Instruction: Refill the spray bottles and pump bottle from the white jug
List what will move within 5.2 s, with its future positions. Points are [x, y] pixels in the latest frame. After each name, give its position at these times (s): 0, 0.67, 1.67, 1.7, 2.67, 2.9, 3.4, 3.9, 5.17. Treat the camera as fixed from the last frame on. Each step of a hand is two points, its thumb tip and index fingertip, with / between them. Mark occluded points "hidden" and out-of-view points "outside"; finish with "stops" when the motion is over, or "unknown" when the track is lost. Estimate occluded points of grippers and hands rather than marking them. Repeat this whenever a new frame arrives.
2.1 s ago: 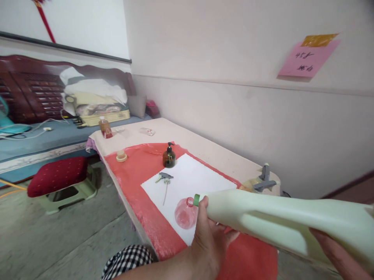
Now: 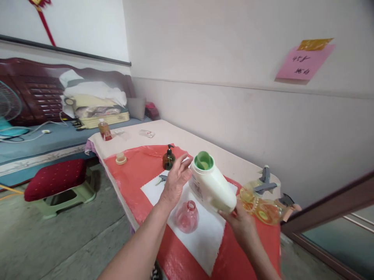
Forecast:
white detergent jug: [213, 187] [213, 178] stops
pink translucent spray bottle: [187, 217] [187, 217] [190, 217] [190, 217] [224, 232] [222, 225] [227, 237] [233, 249] [239, 235]
grey and green trigger spray head: [162, 179] [166, 178] [189, 162] [191, 163] [218, 178] [219, 181] [222, 182] [222, 186] [244, 206]
left hand: [191, 167]/[189, 154] [172, 185]/[173, 183] [189, 171]/[183, 166] [191, 172]/[185, 167] [216, 191]/[209, 182] [218, 193]/[211, 182] [217, 186]/[216, 181] [223, 191]/[228, 196] [245, 220]/[235, 201]
right hand: [222, 208]/[223, 200] [216, 211]/[226, 201] [189, 221]/[192, 201] [189, 221]/[192, 201] [226, 222]/[217, 197] [218, 223]/[218, 195] [234, 225]/[218, 208] [252, 227]/[218, 221] [241, 232]/[245, 219]

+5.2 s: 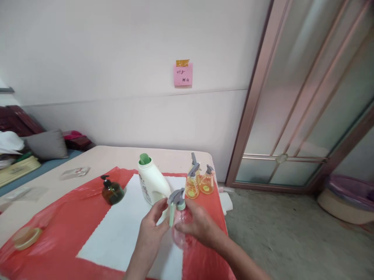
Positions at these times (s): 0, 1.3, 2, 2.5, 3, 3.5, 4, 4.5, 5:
pink translucent spray bottle: [183, 228] [202, 202] stops
grey and green trigger spray head: [176, 201] [202, 189] stops
dark green pump bottle: [113, 193] [113, 193] [113, 193] [116, 193] [132, 207] [158, 229] [151, 239] [153, 232] [150, 234]
black pump head with tube: [106, 180] [106, 180] [106, 180] [107, 181] [117, 189] [133, 203] [126, 209] [46, 229] [109, 218]
left hand: [175, 216]/[169, 201] [165, 209]/[165, 209] [143, 202]/[145, 204] [115, 187]/[113, 188] unknown
right hand: [180, 226]/[181, 211] [202, 191]/[202, 180] [197, 197]/[196, 187] [184, 204]/[179, 199] [174, 210]/[169, 209] [170, 210]/[156, 219] [161, 221]/[147, 223] [155, 252]/[157, 218] [148, 254]/[155, 221]

